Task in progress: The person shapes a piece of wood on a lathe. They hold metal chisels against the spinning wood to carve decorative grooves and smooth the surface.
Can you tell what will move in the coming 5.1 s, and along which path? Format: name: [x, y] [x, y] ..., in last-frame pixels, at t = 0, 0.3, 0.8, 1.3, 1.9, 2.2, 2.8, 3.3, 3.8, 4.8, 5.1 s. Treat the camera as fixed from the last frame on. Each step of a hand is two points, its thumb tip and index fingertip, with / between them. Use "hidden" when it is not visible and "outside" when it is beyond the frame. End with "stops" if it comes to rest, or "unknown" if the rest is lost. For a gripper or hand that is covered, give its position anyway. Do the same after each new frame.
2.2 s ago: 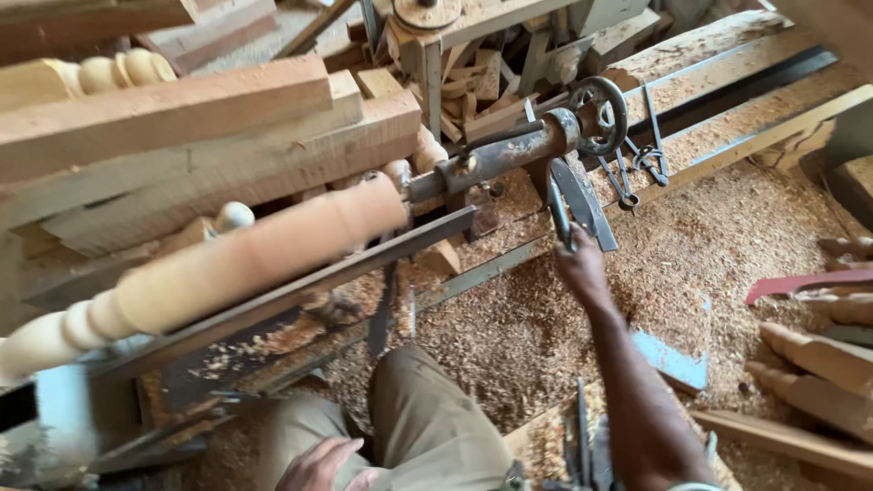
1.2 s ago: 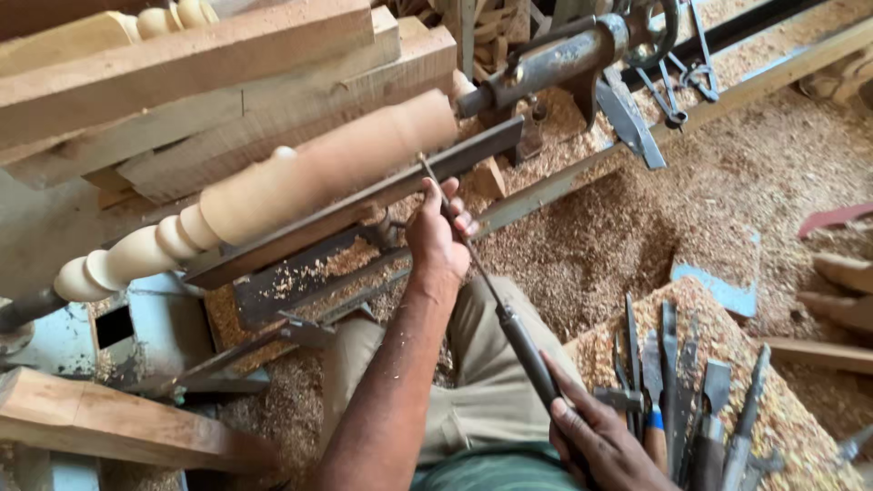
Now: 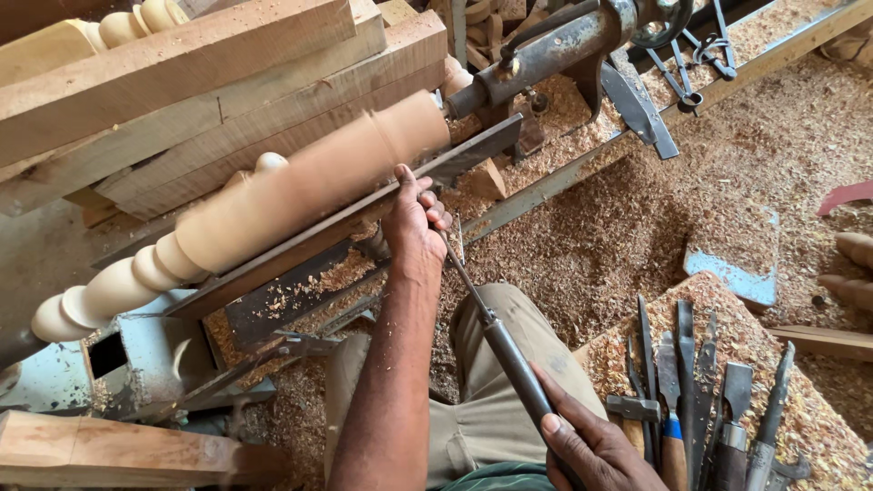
left hand: [401, 164]/[428, 177] [407, 159]/[432, 174] [403, 166]/[433, 177] [396, 163]/[428, 180] [405, 160]/[435, 177] [401, 163]/[433, 179] [408, 162]/[433, 180] [406, 160]/[422, 180] [428, 178]/[425, 183] [485, 317]/[491, 317] [492, 326]/[497, 324]
right hand: [543, 420]/[532, 375] [542, 421]/[529, 373] [562, 411]/[548, 365] [552, 412]/[539, 373] [548, 420]/[535, 377] [553, 419]/[540, 375] [547, 425]/[534, 379] [566, 412]/[550, 371] [556, 446]/[543, 384] [694, 337]/[692, 335] [687, 334]/[682, 325]

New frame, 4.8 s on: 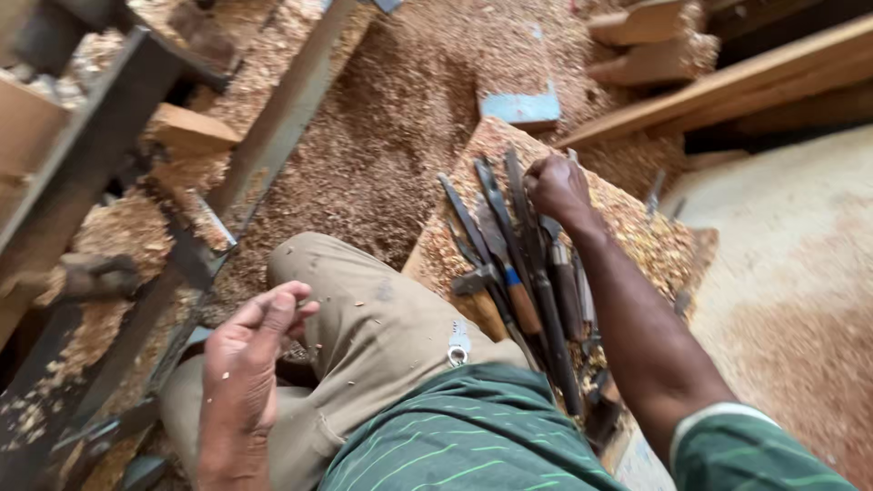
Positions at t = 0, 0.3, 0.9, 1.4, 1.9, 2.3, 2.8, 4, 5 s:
flat steel skew chisel: [527, 218] [527, 218] [511, 242] outside [19, 276] [16, 255] outside [9, 228] [12, 237]
left hand: [279, 298]/[296, 288] [294, 302]/[308, 291] [389, 273]/[392, 262] [350, 184]/[337, 162] [53, 207]/[100, 180] [35, 224]/[94, 196] [46, 211]/[103, 199] [37, 237]/[83, 212] [38, 232]/[97, 210]
right hand: [527, 179]/[527, 177] [519, 180]/[514, 173] [503, 191]/[508, 195] [368, 188]/[337, 110] [210, 265]/[192, 220] [206, 250]/[188, 216] [202, 271]/[186, 229] [208, 227]/[194, 203] [205, 243]/[190, 220]

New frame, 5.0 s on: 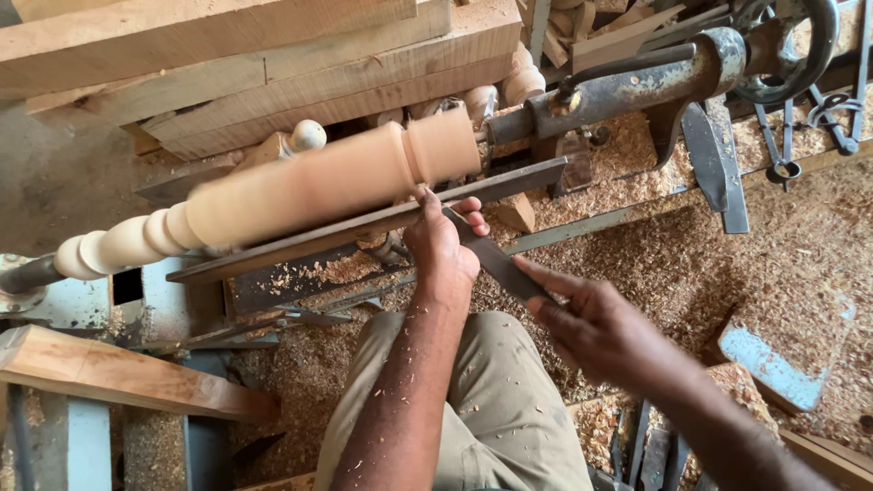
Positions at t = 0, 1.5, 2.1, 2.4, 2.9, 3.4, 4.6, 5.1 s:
flat steel skew chisel: [499, 266] [499, 266] [491, 266] [500, 265] [509, 248] [493, 261] [497, 270] [516, 248]
left hand: [418, 186]/[450, 196] [410, 194]/[437, 197] [411, 189]/[438, 198] [412, 196]/[434, 199] [405, 202]/[437, 198] [414, 190]/[439, 196] [411, 192]/[446, 203] [410, 198]/[449, 196]
right hand: [526, 309]/[515, 270] [516, 314]/[507, 271] [515, 319]/[510, 275] [525, 315]/[514, 275] [552, 284]/[530, 255] [518, 325]/[505, 281] [512, 326]/[503, 279] [558, 291]/[536, 261]

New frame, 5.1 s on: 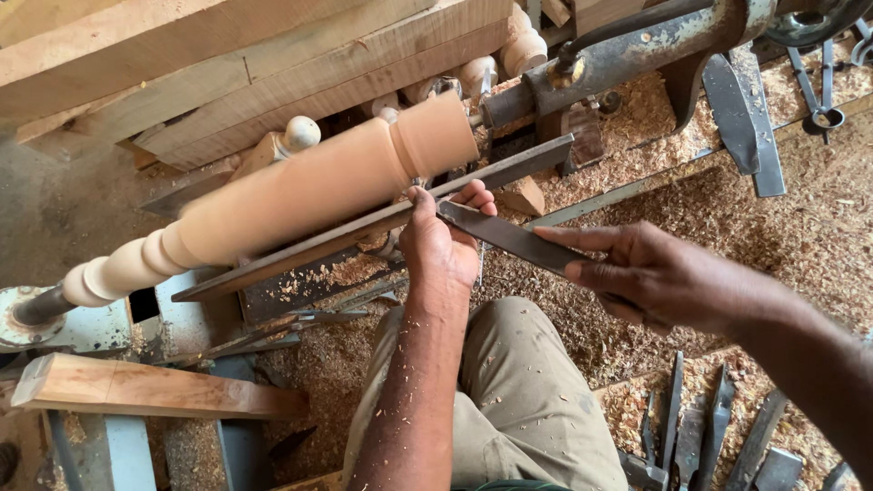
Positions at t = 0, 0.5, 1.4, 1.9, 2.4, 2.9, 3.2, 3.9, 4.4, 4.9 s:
flat steel skew chisel: [513, 239] [714, 348] outside outside stops
long round steel gouge: [715, 434] [715, 434] [715, 434] outside outside [543, 332] [546, 321] [590, 318] [566, 327] [552, 329]
left hand: [409, 189]/[450, 183] [533, 297]/[546, 284] [497, 368]/[509, 354] [487, 385]/[500, 371] [698, 335]/[702, 350] [497, 149]/[533, 162] [501, 136]/[536, 167] [548, 109]/[584, 148] [493, 134]/[537, 161] [518, 127]/[554, 168]
right hand: [567, 275]/[543, 245] [679, 388]/[675, 416] outside [716, 411]/[735, 435] [693, 406]/[684, 409] [572, 393]/[573, 340] [564, 389]/[569, 340] [610, 384]/[617, 329] [600, 387]/[595, 343] [564, 395]/[569, 345]

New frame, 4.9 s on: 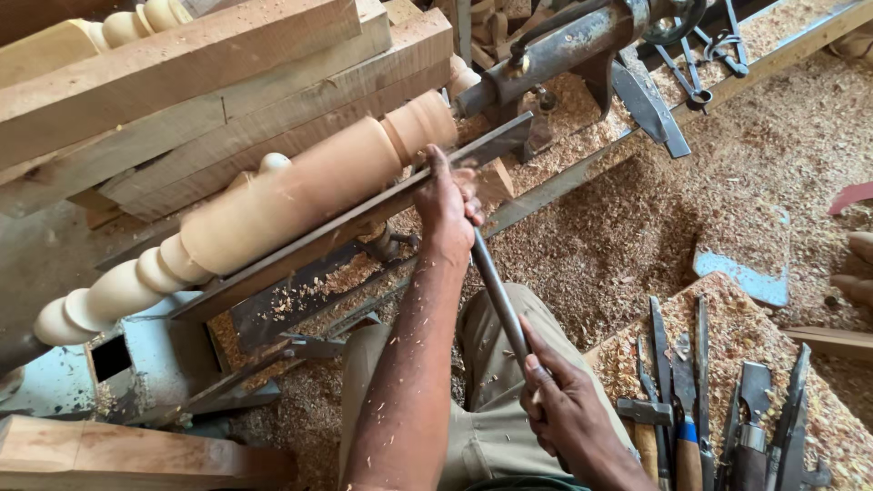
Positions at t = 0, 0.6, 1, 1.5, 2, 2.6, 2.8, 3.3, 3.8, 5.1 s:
long round steel gouge: [496, 289] [532, 282] [516, 286] [509, 285] [541, 280] [537, 284] [509, 291] [528, 277] [562, 265] [504, 285]
left hand: [432, 149]/[468, 177] [450, 141]/[486, 166] [428, 156]/[464, 176] [447, 142]/[478, 167] [470, 138]/[503, 164] [450, 150]/[488, 173] [429, 155]/[467, 178] [458, 143]/[493, 167] [478, 127]/[507, 149] [443, 144]/[473, 165]
right hand: [524, 363]/[518, 323] [574, 343]/[556, 311] [561, 354]/[546, 325] [538, 358]/[530, 325] [582, 344]/[569, 314] [581, 348]/[567, 320] [547, 365]/[531, 338] [567, 354]/[555, 323] [607, 328]/[591, 303] [533, 352]/[519, 324]

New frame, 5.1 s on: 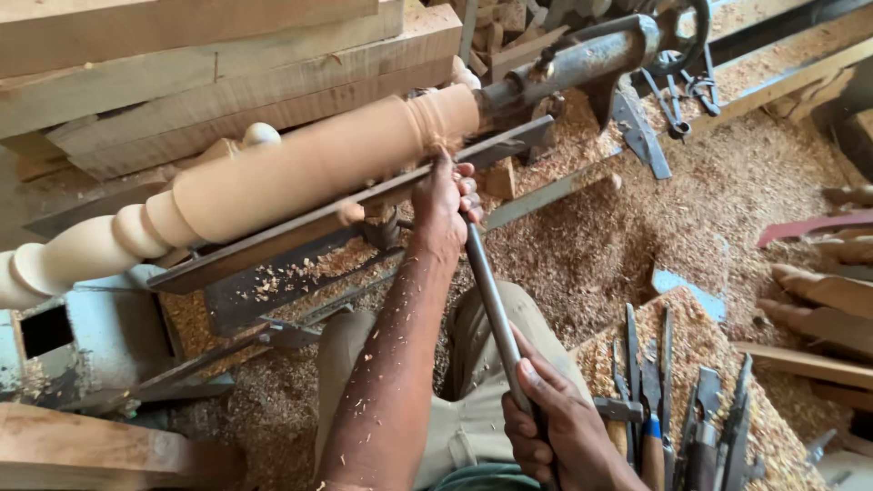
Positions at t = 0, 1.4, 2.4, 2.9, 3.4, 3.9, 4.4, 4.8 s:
long round steel gouge: [490, 293] [491, 303] [479, 313] [476, 316] [480, 318] [499, 314] [531, 296] [537, 281]
left hand: [439, 149]/[467, 173] [444, 165]/[472, 172] [434, 171]/[467, 183] [423, 164]/[460, 180] [420, 166]/[460, 183] [432, 157]/[474, 178] [452, 145]/[491, 167] [456, 139]/[496, 161]
right hand: [519, 361]/[503, 333] [516, 373]/[502, 335] [509, 384]/[493, 343] [509, 380]/[493, 345] [518, 384]/[496, 350] [545, 369]/[518, 341] [581, 347]/[548, 318] [590, 343]/[553, 311]

